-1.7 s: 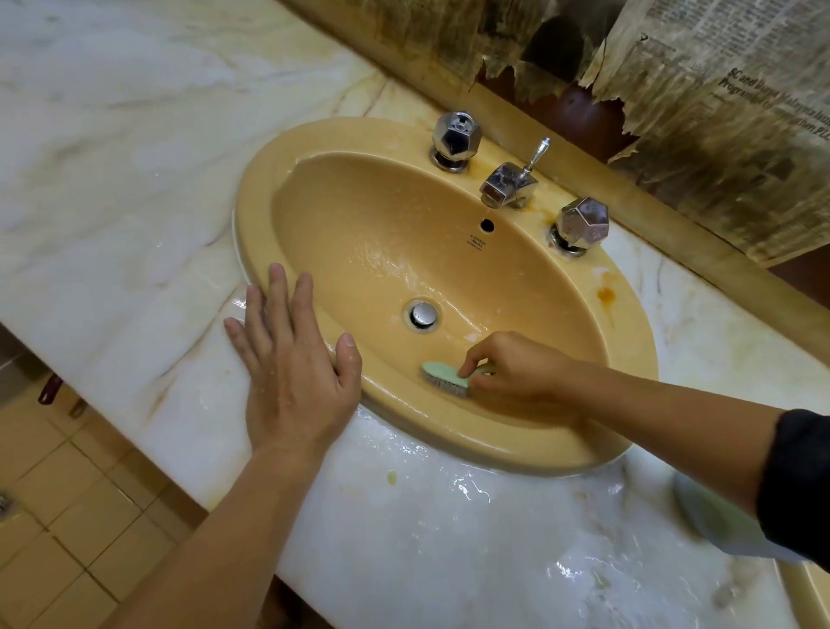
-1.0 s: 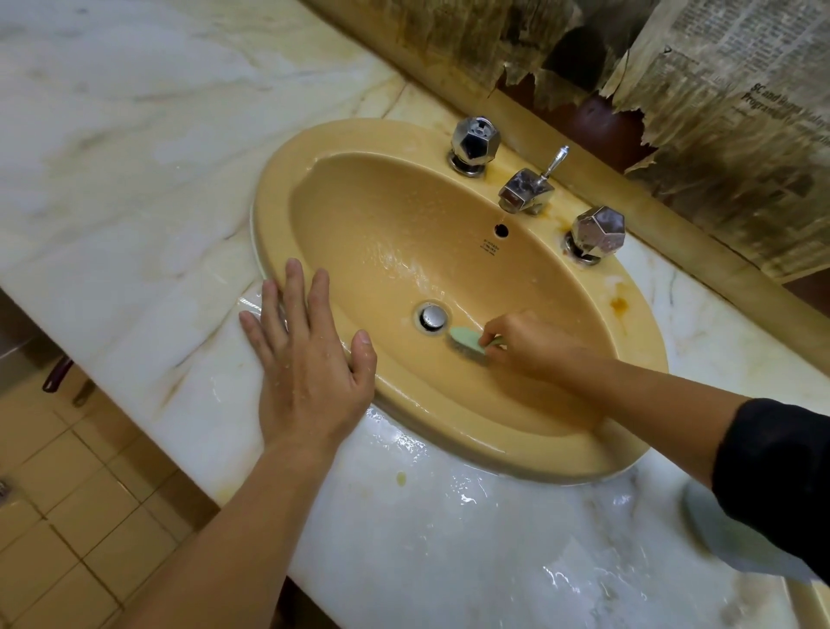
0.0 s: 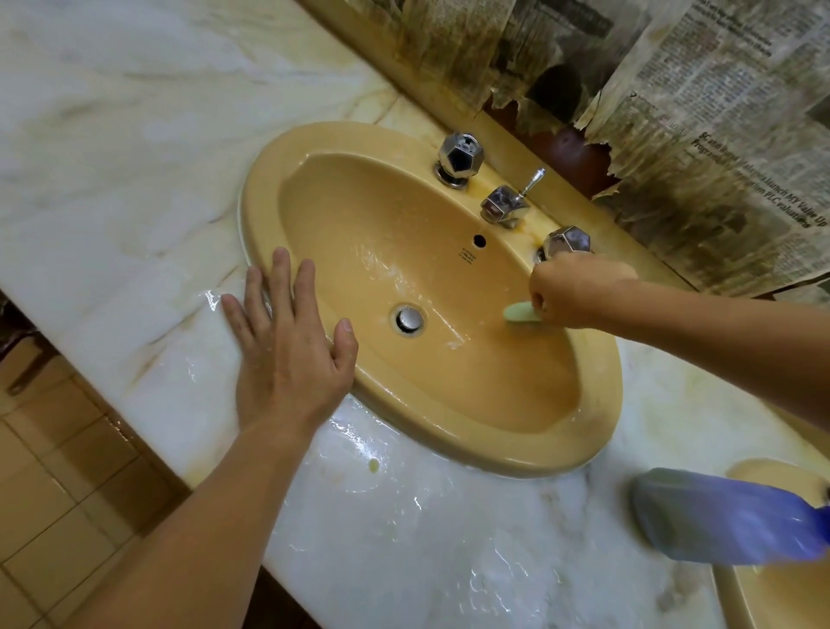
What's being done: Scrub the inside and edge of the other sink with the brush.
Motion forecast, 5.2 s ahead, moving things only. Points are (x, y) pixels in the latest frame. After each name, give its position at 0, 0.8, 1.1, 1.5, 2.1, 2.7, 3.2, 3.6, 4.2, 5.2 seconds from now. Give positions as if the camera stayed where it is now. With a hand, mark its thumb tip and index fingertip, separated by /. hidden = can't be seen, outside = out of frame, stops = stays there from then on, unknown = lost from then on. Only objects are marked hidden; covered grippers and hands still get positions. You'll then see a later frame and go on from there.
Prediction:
light green scrub brush: (524, 313) (531, 341) (523, 325) (503, 324) (484, 309) (446, 328) (500, 298) (492, 253) (459, 252) (425, 308)
right hand: (532, 317)/(555, 312) (548, 329)/(546, 319) (536, 324)/(549, 314) (521, 321)/(529, 319) (503, 310)/(502, 304) (469, 334)/(465, 331) (516, 310)/(518, 298) (508, 269)/(509, 260) (480, 268)/(479, 256) (450, 324)/(446, 329)

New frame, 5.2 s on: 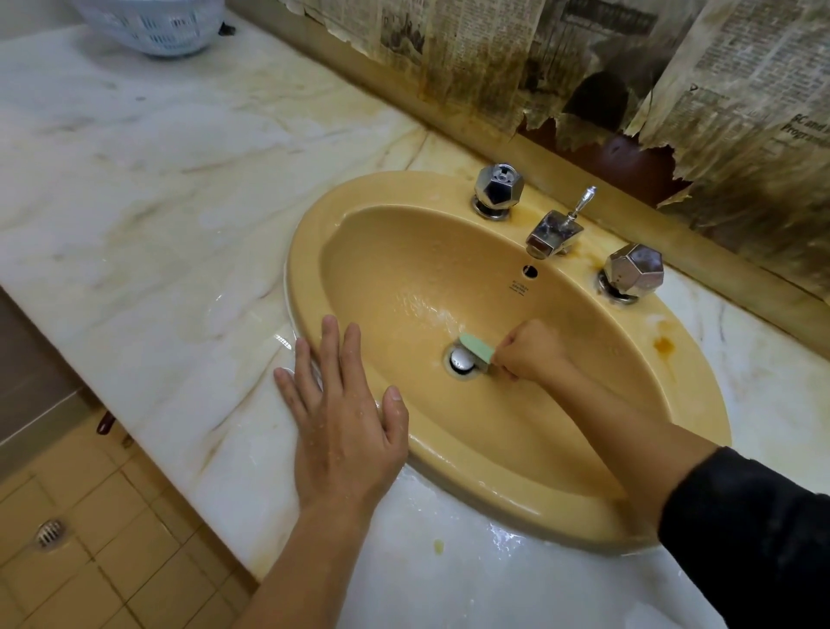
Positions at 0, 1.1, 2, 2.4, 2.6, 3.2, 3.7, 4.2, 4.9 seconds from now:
light green scrub brush: (479, 349) (458, 368) (468, 347) (468, 379) (488, 374) (513, 275) (474, 217) (513, 201) (519, 205)
left hand: (388, 386)/(352, 330) (385, 385)/(351, 328) (386, 384)/(352, 327) (387, 381)/(350, 322) (387, 385)/(350, 321) (370, 242)/(371, 196) (372, 186)/(390, 163) (362, 176)/(398, 165) (364, 181)/(401, 162)
right hand: (508, 365)/(503, 369) (488, 380)/(482, 381) (494, 352)/(488, 354) (505, 380)/(495, 378) (514, 381)/(509, 376) (513, 306)/(523, 265) (460, 247)/(495, 222) (498, 223)/(518, 216) (514, 224)/(508, 234)

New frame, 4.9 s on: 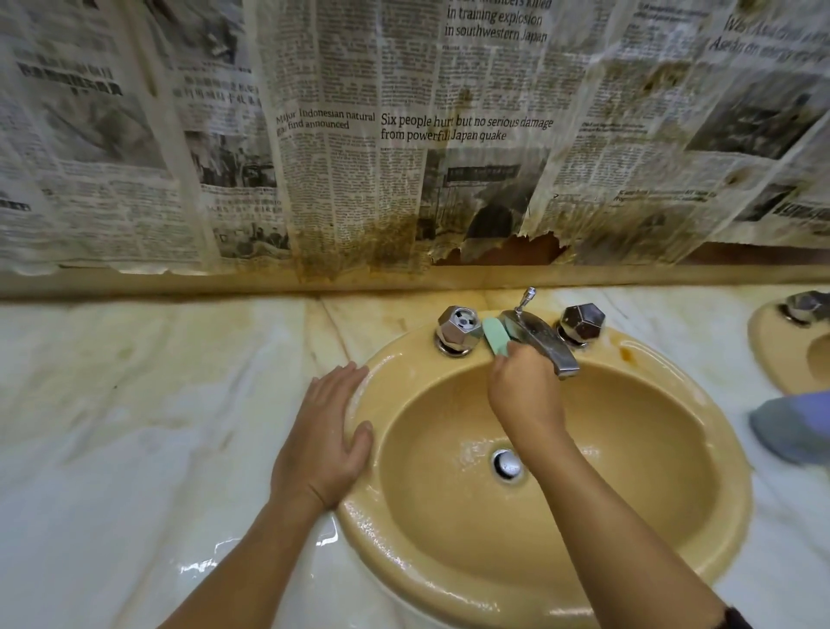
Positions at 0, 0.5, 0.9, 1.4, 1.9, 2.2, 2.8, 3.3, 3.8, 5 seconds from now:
light green scrub brush: (497, 337) (491, 334) (483, 361) (484, 350) (445, 362) (436, 354) (425, 334) (487, 340) (485, 336) (504, 342)
left hand: (367, 423)/(368, 370) (365, 420)/(366, 367) (366, 422)/(367, 368) (365, 419)/(364, 367) (357, 412)/(355, 366) (355, 410)/(354, 366) (355, 410)/(353, 365) (355, 406)/(354, 363) stops
right hand: (513, 358)/(506, 364) (498, 354)/(479, 350) (490, 383)/(479, 368) (490, 381)/(481, 362) (467, 393)/(462, 360) (440, 387)/(446, 354) (428, 364)/(432, 342) (510, 365)/(497, 376) (503, 348)/(490, 348) (524, 368)/(507, 356)

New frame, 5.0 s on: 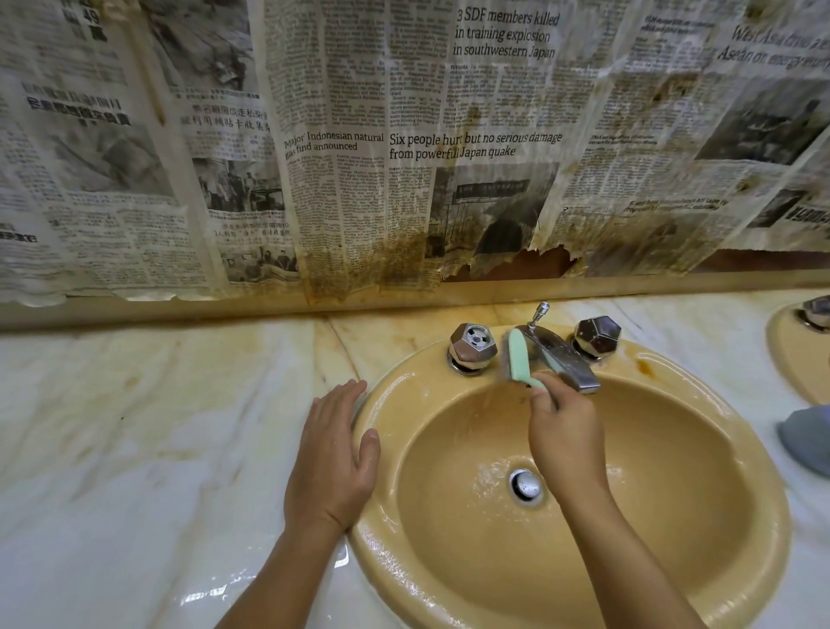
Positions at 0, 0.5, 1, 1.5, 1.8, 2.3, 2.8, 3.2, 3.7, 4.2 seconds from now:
light green scrub brush: (520, 359) (492, 333) (487, 344) (468, 349) (460, 364) (443, 338) (447, 327) (459, 316) (476, 312) (501, 323)
right hand: (543, 387)/(524, 374) (528, 337)/(516, 351) (518, 349)/(507, 364) (499, 360)/(491, 353) (487, 355)/(486, 360) (457, 314)/(446, 320) (459, 296)/(450, 310) (479, 293)/(464, 302) (501, 298)/(492, 305) (529, 331)/(523, 343)

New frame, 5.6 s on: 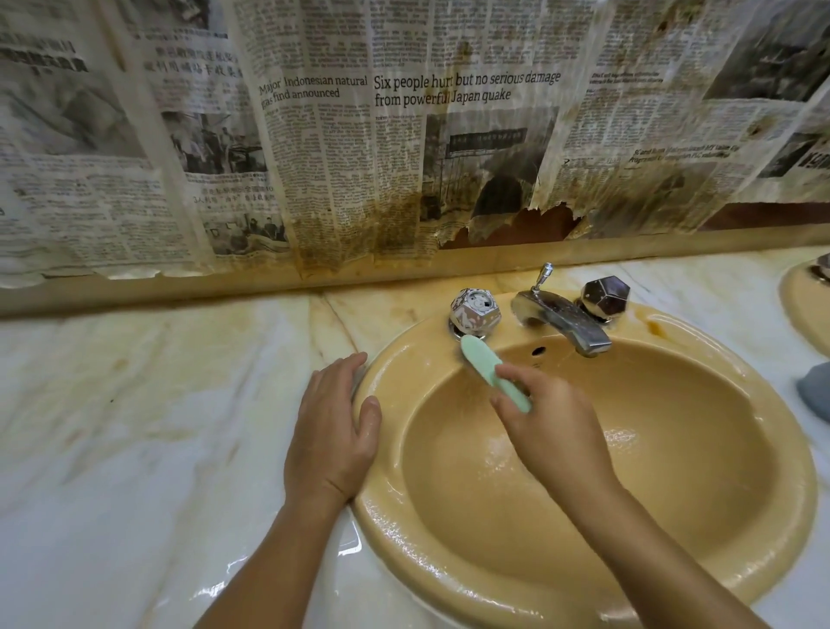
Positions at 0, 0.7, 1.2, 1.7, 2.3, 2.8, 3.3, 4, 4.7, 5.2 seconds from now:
light green scrub brush: (488, 366) (458, 347) (453, 347) (430, 326) (469, 338) (404, 394) (430, 369) (403, 335) (438, 359) (434, 373)
left hand: (371, 396)/(366, 352) (369, 395)/(365, 353) (369, 393)/(365, 354) (369, 393)/(359, 353) (382, 364)/(392, 365) (416, 376)/(395, 373) (411, 378)/(417, 362) (386, 346)/(388, 355) (411, 371)/(421, 370) (404, 382)/(414, 380)
right hand: (496, 389)/(495, 362) (482, 356)/(468, 351) (475, 357)/(461, 354) (452, 335)/(439, 331) (493, 378)/(482, 350) (475, 423)/(472, 422) (478, 491)/(488, 464) (483, 498)/(489, 470) (539, 595)/(574, 550) (542, 593)/(575, 556)

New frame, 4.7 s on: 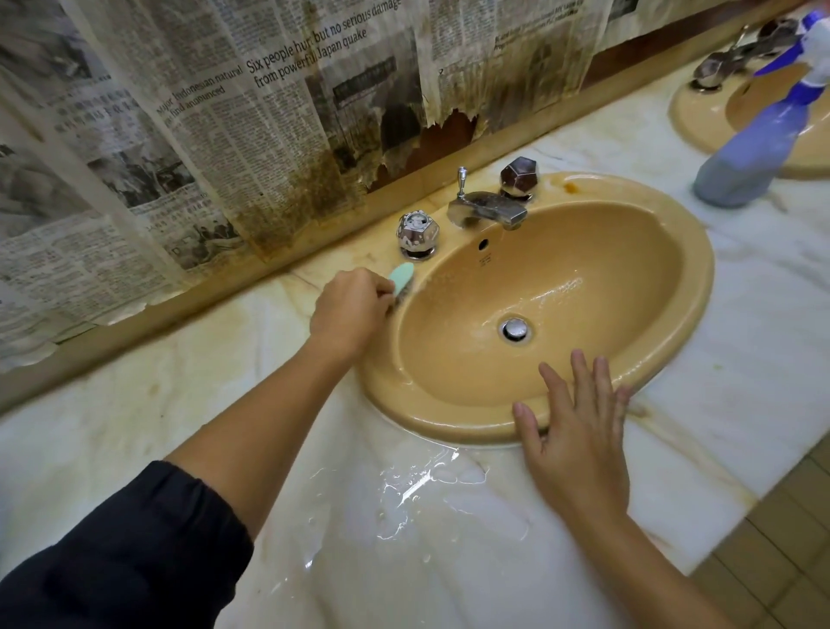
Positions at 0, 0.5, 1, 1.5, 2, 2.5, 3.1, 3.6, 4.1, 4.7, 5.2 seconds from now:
light green scrub brush: (399, 279) (400, 290) (380, 304) (368, 325) (372, 338) (376, 365) (395, 384) (406, 386) (420, 386) (450, 392) (478, 404)
left hand: (382, 296)/(391, 294) (380, 306)/(388, 303) (370, 320)/(378, 315) (364, 340)/(367, 332) (363, 358)/(372, 357) (359, 383)/(366, 374) (376, 400)/(381, 380) (393, 407)/(399, 387) (409, 402)/(414, 391) (445, 395)/(436, 398) (464, 410)/(460, 411)
right hand: (526, 403)/(547, 370) (528, 401)/(549, 374) (531, 404)/(545, 379) (531, 407)/(540, 384) (531, 407)/(537, 386) (532, 409)/(536, 388) (532, 410)/(537, 389) (533, 411)/(538, 390) (533, 411)/(538, 390) (535, 410)/(538, 388) (542, 409)/(539, 385)

